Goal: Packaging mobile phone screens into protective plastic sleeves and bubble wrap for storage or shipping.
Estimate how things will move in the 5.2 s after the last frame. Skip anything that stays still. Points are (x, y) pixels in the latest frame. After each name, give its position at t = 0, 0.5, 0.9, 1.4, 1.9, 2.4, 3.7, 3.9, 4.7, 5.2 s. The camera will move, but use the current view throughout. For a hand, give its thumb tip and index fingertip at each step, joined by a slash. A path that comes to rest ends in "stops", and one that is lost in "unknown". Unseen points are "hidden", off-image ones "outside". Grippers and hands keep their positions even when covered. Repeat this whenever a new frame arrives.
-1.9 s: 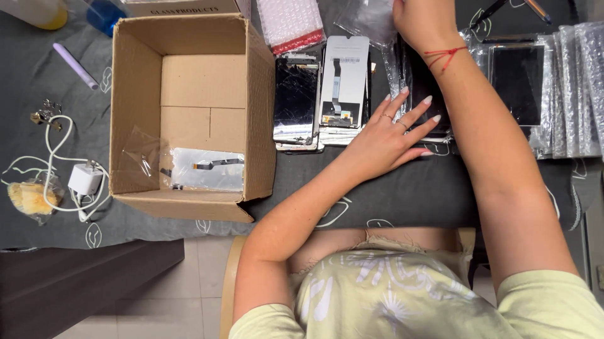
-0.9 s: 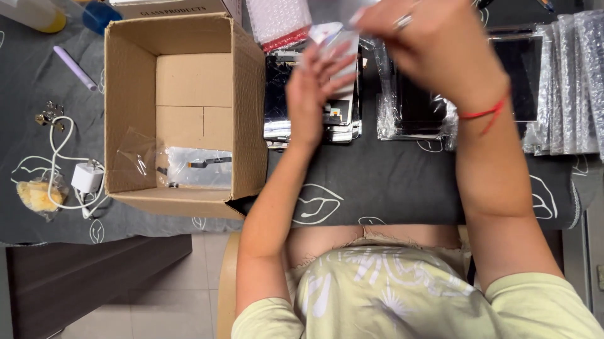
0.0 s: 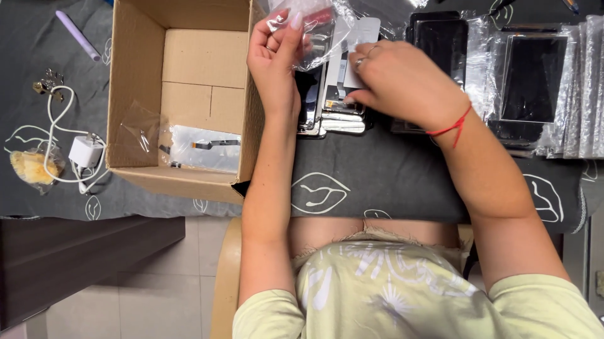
silver-backed phone screen with ribbon cable: (347, 64) (350, 65) (350, 67) (362, 55) (352, 62) (351, 64) (366, 55) (373, 56) (424, 69) (443, 132)
clear plastic sleeve: (316, 33) (320, 34) (327, 35) (328, 32) (339, 26) (347, 42) (382, 39) (378, 36) (373, 53) (381, 62)
left hand: (298, 22)/(286, 15) (292, 22)/(289, 16) (296, 24)/(292, 19) (297, 26)/(284, 15) (314, 34)/(302, 20) (327, 41)/(316, 28) (359, 48)/(348, 41) (365, 50)/(356, 43) (360, 53)/(350, 26) (373, 63)/(367, 44)
right hand: (348, 102)/(361, 71) (351, 121)/(347, 68) (352, 118)/(362, 93) (369, 93)/(375, 80) (347, 112)/(349, 89) (344, 105)/(334, 86) (390, 74)/(406, 43) (393, 72)/(426, 30) (426, 85)/(422, 68) (448, 138)/(439, 120)

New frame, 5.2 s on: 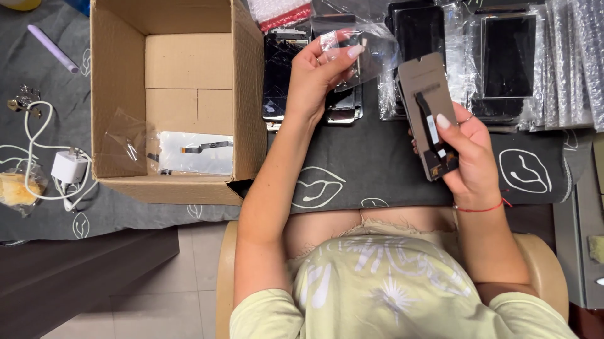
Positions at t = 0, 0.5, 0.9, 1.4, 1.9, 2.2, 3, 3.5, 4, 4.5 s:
silver-backed phone screen with ribbon cable: (429, 115) (421, 131) (427, 128) (444, 110) (403, 146) (419, 131) (451, 115) (442, 118) (421, 125) (437, 108)
clear plastic sleeve: (363, 52) (359, 56) (362, 52) (390, 90) (385, 79) (371, 98) (333, 30) (349, 39) (362, 45) (345, 42)
left hand: (357, 52)/(349, 35) (361, 53)/(352, 51) (363, 59)/(351, 30) (393, 135)/(411, 64) (370, 64)/(384, 50) (349, 49)/(348, 33) (360, 68)/(356, 67) (358, 56)/(364, 48) (357, 56)/(363, 43) (353, 73)/(374, 57)
right hand: (436, 118)/(425, 104) (431, 137)/(429, 118) (437, 135)/(438, 116) (451, 118)/(447, 95) (416, 153)/(411, 132) (432, 142)/(435, 114) (458, 126)/(464, 106) (451, 128)/(458, 107) (430, 130)/(430, 90) (450, 111)/(420, 87)

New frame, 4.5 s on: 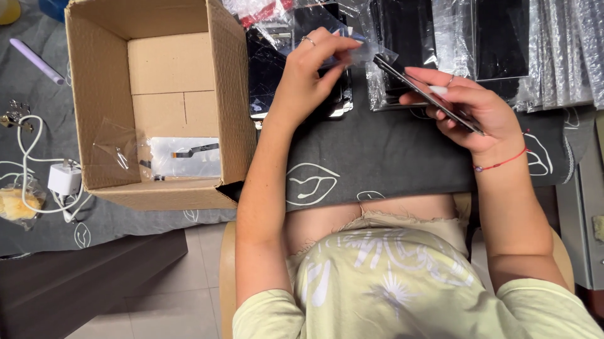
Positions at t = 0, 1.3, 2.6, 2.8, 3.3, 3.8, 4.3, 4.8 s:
silver-backed phone screen with ribbon cable: (428, 95) (426, 105) (416, 103) (416, 103) (407, 103) (398, 94) (401, 95) (385, 90)
clear plastic sleeve: (326, 33) (307, 39) (299, 39) (299, 39) (317, 49) (309, 56) (312, 61) (328, 61)
left hand: (338, 65)/(357, 47) (343, 79)/(359, 74) (355, 81)/(363, 76) (359, 85)/(366, 79) (373, 99)/(383, 95) (383, 109)/(396, 106) (378, 100)/(390, 94) (358, 90)/(361, 82)
right hand: (441, 97)/(410, 73) (439, 103)/(407, 77) (429, 105)/(397, 82) (425, 104)/(395, 83) (411, 101)/(390, 82) (412, 83)/(396, 70) (426, 80)/(394, 81) (442, 88)/(400, 79)

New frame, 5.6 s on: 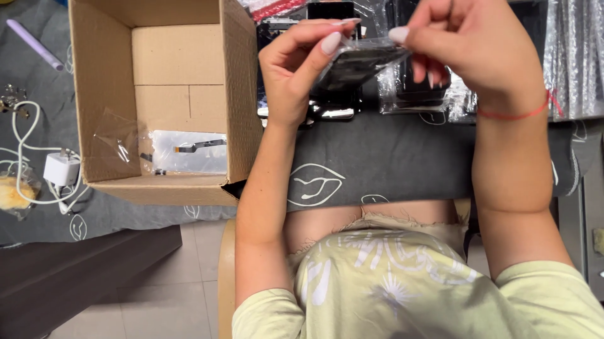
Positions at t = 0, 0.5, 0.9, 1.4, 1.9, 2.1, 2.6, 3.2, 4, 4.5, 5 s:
silver-backed phone screen with ribbon cable: (354, 68) (337, 65) (337, 67) (357, 53) (371, 74) (373, 75) (388, 108) (380, 98) (377, 100) (408, 60) (438, 47)
clear plastic sleeve: (357, 62) (341, 56) (337, 59) (367, 41) (377, 49) (374, 55) (384, 85) (379, 93) (373, 97) (408, 60) (432, 45)
left hand: (336, 41)/(340, 32) (312, 38)/(318, 30) (303, 50)/(308, 38) (367, 81)/(362, 31) (355, 56)/(352, 42) (352, 50)/(348, 38) (370, 65)/(379, 57) (343, 59)/(359, 59) (372, 99)/(354, 95) (400, 66)/(414, 54) (437, 77)/(447, 71)
right hand: (391, 35)/(412, 52) (382, 6)/(389, 26) (364, 44)/(378, 46) outside/(433, 7) outside/(509, 25) (423, 9)/outside (411, 62)/(411, 64) (425, 61)/(410, 62) (408, 80)/(410, 57) outside outside

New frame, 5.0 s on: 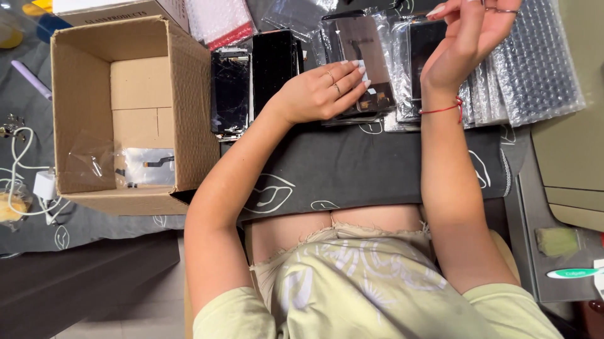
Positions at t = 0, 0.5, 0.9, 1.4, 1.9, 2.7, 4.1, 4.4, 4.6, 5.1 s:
silver-backed phone screen with ribbon cable: (361, 64) (367, 63) (338, 64) stops
clear plastic sleeve: (358, 62) (361, 61) (332, 64) stops
black glossy phone screen: (275, 68) (275, 68) (275, 68) (275, 68) (275, 68) (275, 68) (275, 68) (275, 68) (275, 68) (277, 86)
clear plastic sleeve: (297, 13) (297, 13) (297, 13) outside outside outside (275, 27) (229, 27) (212, 27) (226, 36)
left hand: (355, 90)/(363, 84) (341, 90)/(357, 81) (338, 143)/(328, 152) (326, 139)/(325, 154) (329, 137)/(325, 153) (318, 134)/(329, 141) (298, 81)/(298, 81) (250, 51)/(254, 49) (232, 45)/(237, 41) (231, 46)/(240, 37)
right hand: outside outside (368, 14)/(365, 9) (307, 31)/(309, 25) outside outside unknown

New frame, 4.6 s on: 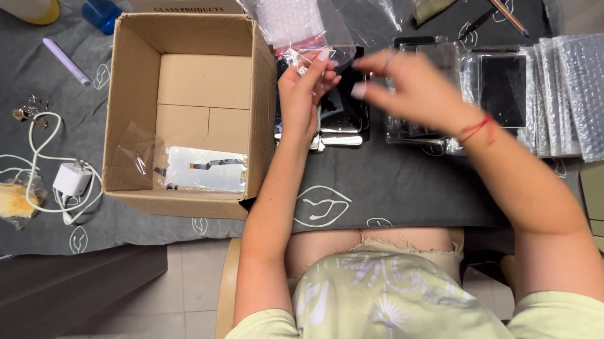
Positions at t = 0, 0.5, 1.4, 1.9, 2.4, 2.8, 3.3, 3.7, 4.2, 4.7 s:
black glossy phone screen: (343, 96) (346, 102) (378, 154) (370, 137) (367, 129) (365, 129) (364, 140) (362, 152) (383, 150) (407, 157)
clear plastic sleeve: (311, 36) (326, 47) (343, 72) (340, 60) (335, 59) (335, 61) (352, 61) (363, 67) (363, 71) (363, 76)
left hand: (326, 57)/(325, 53) (327, 57)/(330, 50) (354, 70)/(350, 78) (348, 66)/(348, 79) (339, 63)/(345, 73) (341, 62)/(344, 72) (351, 67)/(351, 74) (362, 75)/(361, 82) (363, 76)/(369, 73) (372, 83)/(370, 81)
right hand: (358, 92)/(355, 62) (349, 146)/(349, 123) (417, 162)/(412, 166) (410, 156)/(401, 150) (407, 170)/(397, 137) (402, 151)/(394, 127) (388, 160)/(378, 135) (374, 145)/(365, 141) (392, 144)/(406, 150) (421, 167)/(446, 163)

